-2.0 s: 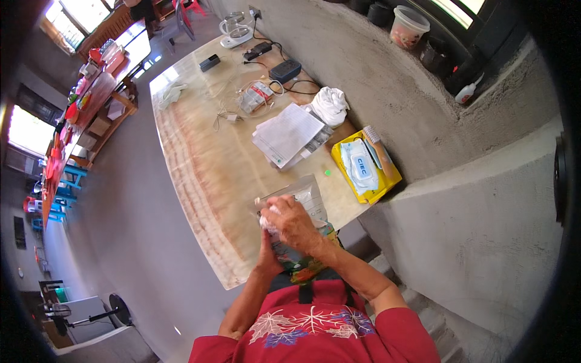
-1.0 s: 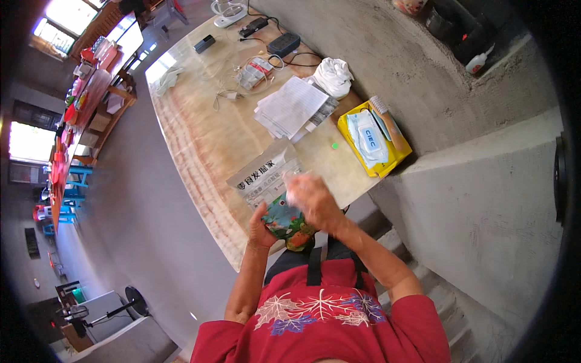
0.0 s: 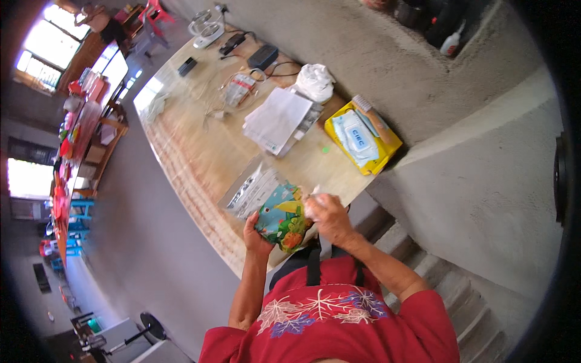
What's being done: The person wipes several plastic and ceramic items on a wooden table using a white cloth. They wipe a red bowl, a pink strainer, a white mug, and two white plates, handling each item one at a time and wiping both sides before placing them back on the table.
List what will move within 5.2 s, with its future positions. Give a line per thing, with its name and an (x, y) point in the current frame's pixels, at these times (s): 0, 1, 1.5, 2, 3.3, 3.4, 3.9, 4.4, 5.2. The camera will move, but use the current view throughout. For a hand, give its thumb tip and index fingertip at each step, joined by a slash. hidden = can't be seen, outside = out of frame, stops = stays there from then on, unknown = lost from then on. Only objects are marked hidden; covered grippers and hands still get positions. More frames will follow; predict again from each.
colorful snack pouch: (271, 204) (346, 152) (354, 134) stops
white wiping cloth: (313, 204) (363, 207) (378, 182) (382, 173) (309, 230) (305, 232) (330, 212) (278, 238) (228, 264)
left hand: (255, 213)/(267, 204) (334, 169)/(340, 168) (347, 153)/(341, 145) (355, 147)/(341, 138) (309, 226)/(306, 216) (299, 231)/(298, 226) (237, 264)/(243, 261) (267, 240)/(267, 235) (222, 273)/(225, 272)
right hand: (312, 215)/(308, 200) (364, 190)/(359, 184) (375, 170)/(373, 164) (378, 160)/(379, 156) (303, 210)/(300, 219) (305, 212)/(304, 221) (332, 192)/(325, 198) (281, 224)/(267, 226) (231, 248)/(230, 249)

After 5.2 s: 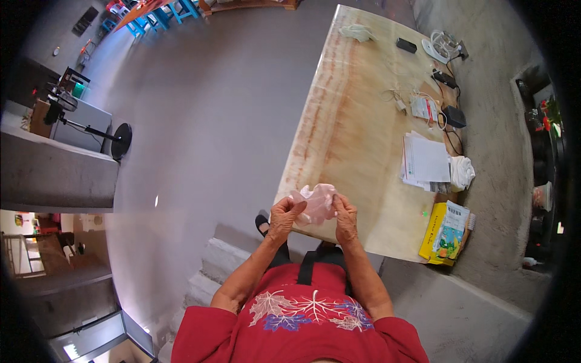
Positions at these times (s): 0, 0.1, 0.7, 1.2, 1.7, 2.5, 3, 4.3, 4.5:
white wiping cloth: (314, 203) (301, 197) (200, 184) (181, 161) (172, 105) (139, 71) (140, 58) (163, 2) (163, 2)
left hand: (303, 204)/(302, 205) (283, 197)/(282, 201) (184, 186)/(184, 190) (148, 169)/(145, 170) (157, 106)/(155, 102) (136, 75)/(146, 74) (135, 61)/(140, 59) (164, 7)/(171, 6) (161, 4)/(169, 2)
right hand: (335, 197)/(329, 195) (328, 190)/(321, 190) (212, 163)/(213, 160) (215, 134)/(212, 141) (188, 99)/(189, 100) (141, 58)/(142, 59) (145, 46)/(145, 48) (155, 0)/(154, 0) outside

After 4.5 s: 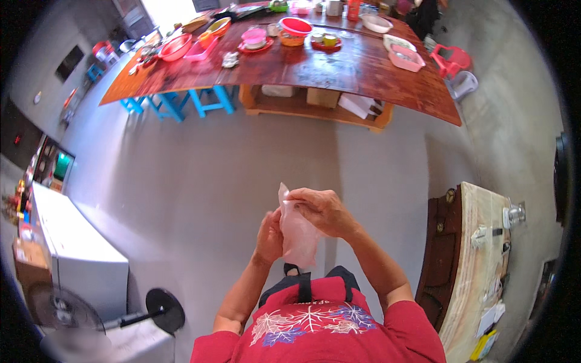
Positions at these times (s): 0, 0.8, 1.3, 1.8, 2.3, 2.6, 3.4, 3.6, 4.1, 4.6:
white wiping cloth: (298, 231) (322, 134) (334, 90) (298, 86) (313, 60) (316, 55) (291, 39) (296, 36) (311, 45) (330, 47)
left hand: (275, 214)/(290, 201) (326, 131)/(320, 125) (286, 117)/(288, 124) (297, 86)/(302, 90) (310, 56)/(313, 59) (307, 52)/(306, 53) (286, 38)/(286, 37) (291, 37)/(291, 36) (307, 47)/(304, 47) (293, 36)/(289, 41)
right hand: (298, 209)/(290, 199) (324, 124)/(321, 127) (331, 84)/(330, 83) (293, 90)/(293, 85) (321, 56)/(319, 60) (325, 54)/(325, 53) (303, 42)/(304, 40) (296, 31)/(296, 29) (310, 39)/(307, 41) (331, 46)/(327, 47)

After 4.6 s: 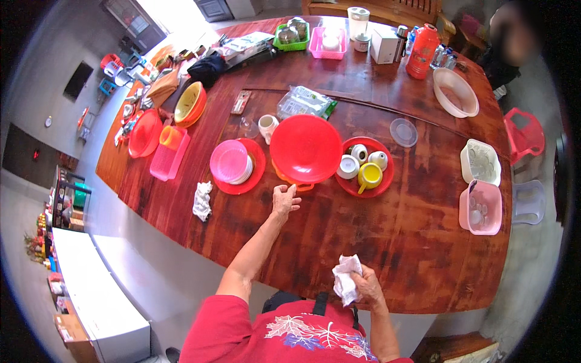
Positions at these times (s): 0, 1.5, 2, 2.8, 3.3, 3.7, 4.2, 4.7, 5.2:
white wiping cloth: (346, 278) (340, 255) (316, 240) (304, 238) (286, 260) (269, 262) (305, 212) (250, 236) (306, 210)
red plastic bowl: (306, 150) (324, 249) (321, 263) (284, 247) (265, 242) (266, 234) (274, 246) (280, 249) (280, 249)
left hand: (294, 185)/(288, 188) (295, 262)/(303, 256) (300, 283)/(301, 271) (282, 267)/(267, 255) (253, 263)/(252, 253) (262, 270)/(267, 255) (252, 267)/(259, 253) (246, 259)/(263, 249) (250, 260)/(265, 249)
right hand: (350, 273)/(343, 269) (337, 273)/(340, 268) (323, 261)/(319, 244) (305, 252)/(299, 240) (295, 279)/(283, 267) (275, 288)/(267, 274) (316, 231)/(306, 218) (252, 265)/(246, 249) (294, 220)/(302, 203)

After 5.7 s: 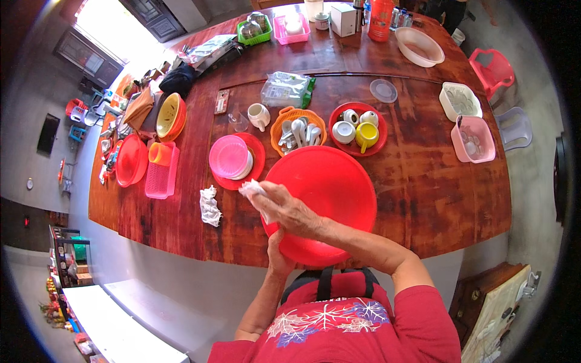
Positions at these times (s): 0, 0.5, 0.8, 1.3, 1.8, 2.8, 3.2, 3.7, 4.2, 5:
white wiping cloth: (255, 194) (336, 157) (280, 151) (343, 194) (293, 197) (307, 223) (308, 201) (328, 181) (287, 236) (341, 195)
red plastic bowl: (320, 206) (322, 204) (323, 206) (310, 198) (310, 237) (334, 211) (318, 203) (311, 204) (307, 192) (299, 211)
left hand: (277, 230)/(289, 216) (291, 233)/(299, 218) (291, 236)/(301, 222) (289, 237)/(282, 216) (284, 225)/(284, 197) (296, 230)/(291, 214) (285, 226)/(275, 212) (276, 227)/(267, 213) (275, 218)/(266, 204) (286, 240)/(280, 225)
right hand: (271, 214)/(254, 194) (333, 158)/(337, 142) (297, 168)/(288, 148) (346, 179)/(350, 170) (298, 202)/(294, 190) (308, 219)/(310, 203) (304, 207)/(294, 188) (337, 188)/(337, 181) (299, 251)/(291, 236) (346, 209)/(352, 194)

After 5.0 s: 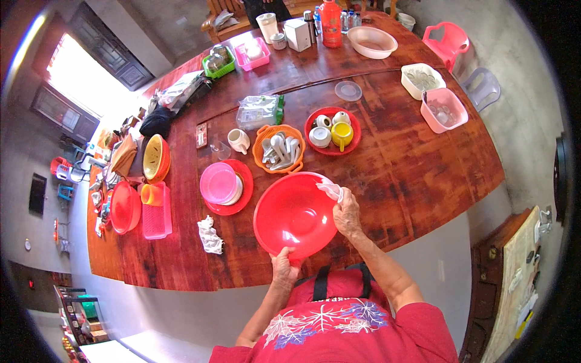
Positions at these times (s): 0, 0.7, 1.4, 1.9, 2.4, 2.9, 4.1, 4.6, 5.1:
white wiping cloth: (330, 190) (321, 176) (300, 168) (299, 179) (283, 237) (310, 171) (292, 193) (266, 256) (303, 180)
red plastic bowl: (296, 216) (304, 216) (306, 218) (309, 225) (309, 225) (306, 224) (290, 223) (295, 222) (313, 230)
left hand: (290, 247)/(280, 234) (306, 235)/(304, 229) (303, 248)/(299, 240) (304, 257)/(300, 249) (301, 262)/(300, 241) (303, 257)/(294, 241) (268, 239)/(263, 224) (253, 247)/(273, 233) (295, 256)/(299, 251)
right hand: (339, 202)/(341, 186) (315, 193)/(319, 182) (315, 183)/(310, 170) (315, 183)/(309, 176) (297, 222)/(292, 214) (315, 173)/(310, 171) (307, 206)/(302, 187) (283, 251)/(273, 240) (314, 186)/(308, 179)

